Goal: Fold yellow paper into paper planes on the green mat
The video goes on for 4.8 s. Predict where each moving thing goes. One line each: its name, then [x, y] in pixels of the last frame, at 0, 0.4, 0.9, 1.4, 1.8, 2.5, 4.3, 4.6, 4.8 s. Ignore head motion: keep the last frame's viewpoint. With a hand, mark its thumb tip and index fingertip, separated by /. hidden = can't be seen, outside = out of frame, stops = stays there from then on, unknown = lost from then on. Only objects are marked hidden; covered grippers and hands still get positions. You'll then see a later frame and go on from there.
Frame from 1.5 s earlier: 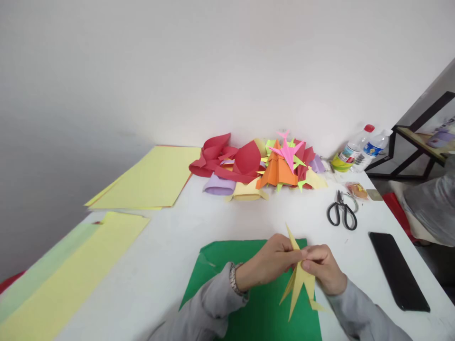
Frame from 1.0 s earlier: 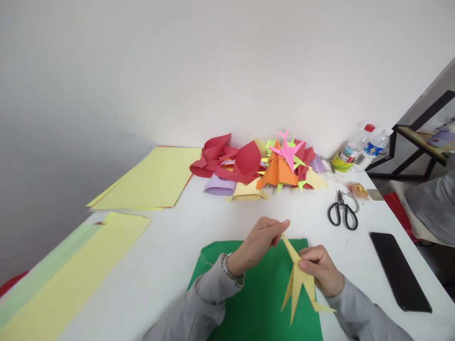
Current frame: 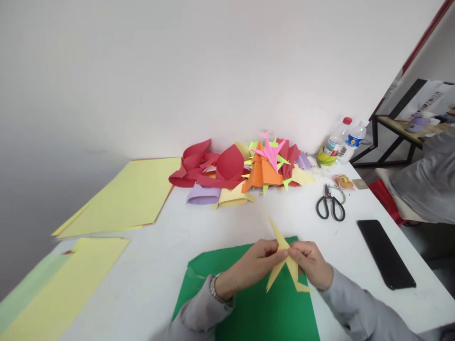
yellow folded paper plane: [286, 255] [279, 257] [275, 251] [278, 241] [278, 242] [270, 255] [276, 273] [268, 261] [259, 272]
left hand: [291, 252]/[272, 266] [281, 263]/[272, 282] [275, 253]/[269, 275] [275, 256]/[263, 276] [267, 248]/[256, 280] [270, 261]/[268, 260] [277, 278]/[273, 279] [262, 260]/[258, 265] [261, 265]/[258, 267]
right hand: [289, 250]/[293, 271] [281, 252]/[288, 271] [281, 245]/[289, 264] [286, 238]/[291, 258] [286, 239]/[291, 259] [283, 252]/[286, 273] [271, 287]/[270, 295] [273, 298]/[279, 287] [288, 251]/[288, 257]

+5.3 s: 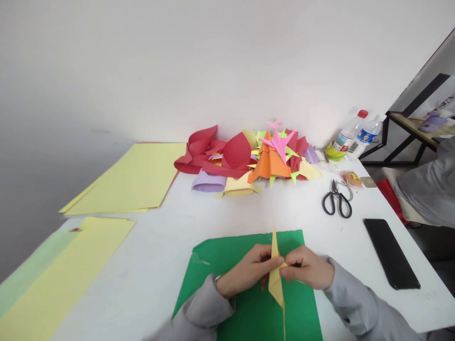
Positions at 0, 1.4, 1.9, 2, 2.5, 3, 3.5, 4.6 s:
yellow folded paper plane: [276, 273] [268, 252] [275, 246] [276, 246] [285, 254] [284, 250] [288, 259] [296, 248]
left hand: [287, 261]/[280, 273] [266, 237]/[271, 236] [265, 230]/[273, 238] [267, 231]/[273, 238] [275, 250]/[282, 243] [279, 243]/[285, 248] [285, 248]/[278, 270] [284, 264]/[285, 253]
right hand: [279, 273]/[291, 284] [295, 231]/[287, 251] [286, 244]/[285, 246] [287, 244]/[286, 245] [288, 253]/[292, 264] [286, 262]/[276, 252] [288, 263]/[284, 261] [294, 249]/[303, 258]

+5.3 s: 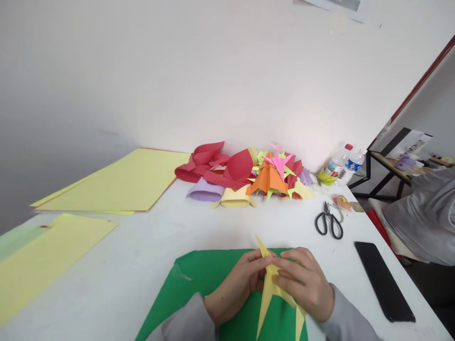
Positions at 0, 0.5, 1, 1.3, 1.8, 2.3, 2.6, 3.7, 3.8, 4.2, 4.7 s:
yellow folded paper plane: [273, 278] [266, 275] [261, 277] [271, 251] [267, 248] [273, 260] [269, 256] [264, 254] [264, 255] [264, 263] [244, 240]
left hand: [276, 257]/[279, 262] [267, 249]/[269, 254] [266, 245]/[269, 263] [254, 235]/[262, 256] [273, 255]/[273, 263] [283, 269]/[280, 275] [277, 258]/[267, 281] [279, 265]/[267, 273] [279, 264]/[267, 273] [279, 270]/[268, 275] [257, 246]/[251, 252]
right hand: [284, 275]/[273, 281] [288, 267]/[285, 254] [283, 271]/[282, 265] [299, 257]/[295, 254] [300, 272]/[297, 258] [282, 266]/[290, 273] [287, 257]/[289, 269] [284, 265]/[280, 257] [284, 264]/[281, 257] [286, 266]/[282, 270] [319, 229]/[319, 223]

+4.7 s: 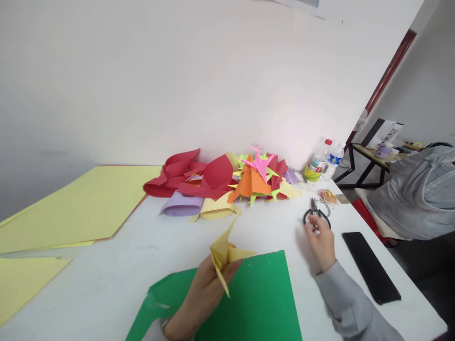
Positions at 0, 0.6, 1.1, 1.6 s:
black scissors: [316, 214] [296, 232] [273, 281] [269, 292]
left hand: [239, 258]/[235, 264] [234, 256]/[231, 257] [228, 249]/[232, 241] [234, 254]/[238, 245]
right hand: [306, 227]/[306, 221] [294, 244]/[294, 228] [275, 302]/[256, 282] [272, 307]/[255, 295]

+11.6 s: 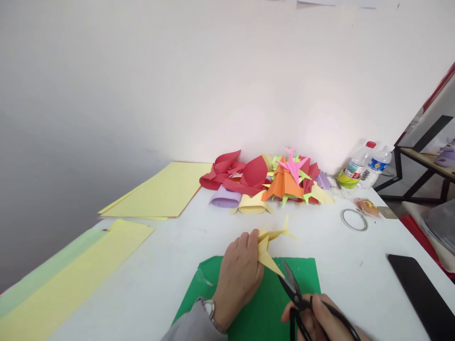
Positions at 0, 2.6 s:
yellow folded paper plane: [264, 246] [274, 248]
left hand: [251, 252]/[258, 234] [274, 250]/[272, 261]
right hand: [313, 288]/[286, 320] [317, 317]/[288, 305]

